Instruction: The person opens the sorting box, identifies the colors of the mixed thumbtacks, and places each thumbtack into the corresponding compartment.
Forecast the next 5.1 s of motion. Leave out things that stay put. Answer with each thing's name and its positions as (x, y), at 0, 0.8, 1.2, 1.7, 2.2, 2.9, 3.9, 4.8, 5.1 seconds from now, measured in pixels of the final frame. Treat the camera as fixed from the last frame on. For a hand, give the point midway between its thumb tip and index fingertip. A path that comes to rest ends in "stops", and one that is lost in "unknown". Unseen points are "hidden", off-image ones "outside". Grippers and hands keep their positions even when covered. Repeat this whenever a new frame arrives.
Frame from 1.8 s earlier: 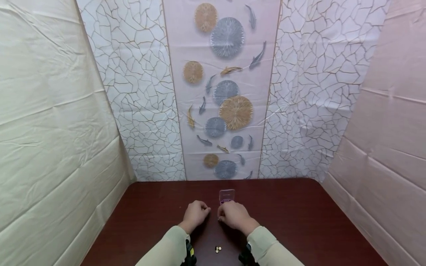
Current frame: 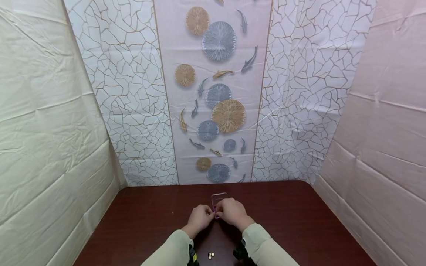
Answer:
gold thumbtack: (213, 254) (213, 254) (213, 254) (213, 256) (212, 257) (212, 257) (215, 249) (218, 209) (218, 209)
right hand: (220, 212) (224, 226) (219, 250) (217, 257) (217, 255) (217, 254) (220, 245) (220, 207) (220, 207)

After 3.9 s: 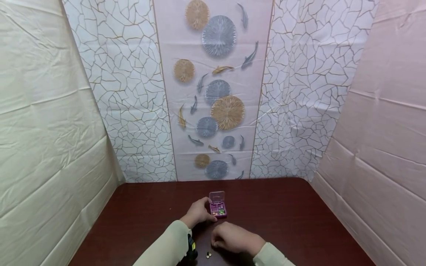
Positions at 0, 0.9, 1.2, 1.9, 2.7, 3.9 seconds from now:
gold thumbtack: (213, 245) (216, 205) (216, 206) hidden hidden hidden
gold thumbtack: (210, 254) (210, 254) (210, 254) (210, 254) (210, 254) (213, 237)
right hand: (218, 242) (219, 204) (219, 203) (220, 204) (214, 248) (217, 235)

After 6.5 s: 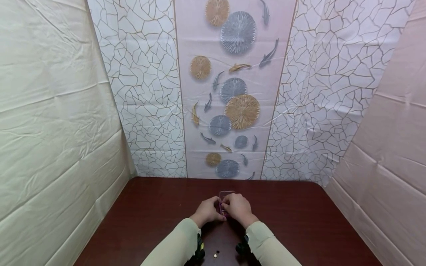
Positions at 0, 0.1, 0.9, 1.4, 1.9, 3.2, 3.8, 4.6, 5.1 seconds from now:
dark thumbtack: (218, 252) (218, 252) (218, 252) (218, 252) (223, 244) (226, 206) (225, 204) hidden hidden
right hand: (226, 203) (227, 203) (221, 251) (221, 251) (228, 243) (230, 206) (229, 203) (228, 204) (221, 241)

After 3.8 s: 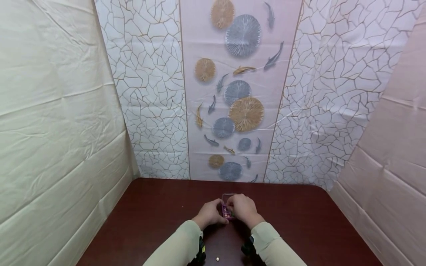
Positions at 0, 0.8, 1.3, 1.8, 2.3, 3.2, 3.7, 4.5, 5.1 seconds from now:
gold thumbtack: (218, 259) (218, 259) (218, 259) (217, 260) (223, 244) (227, 207) (226, 209) hidden hidden
right hand: (232, 206) (230, 207) (224, 244) (222, 258) (227, 242) (231, 207) (229, 208) (233, 208) (244, 211)

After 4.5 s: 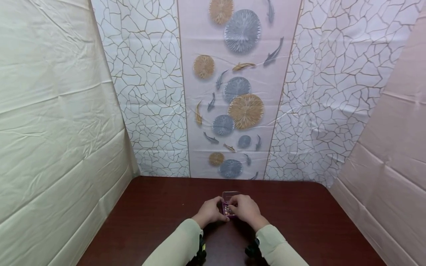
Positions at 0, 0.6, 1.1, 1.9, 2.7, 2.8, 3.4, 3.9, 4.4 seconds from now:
left hand: (231, 210) (232, 205) (228, 191) (228, 195) (230, 202) (231, 204) (231, 208) stops
right hand: (233, 205) (245, 209) (244, 212) stops

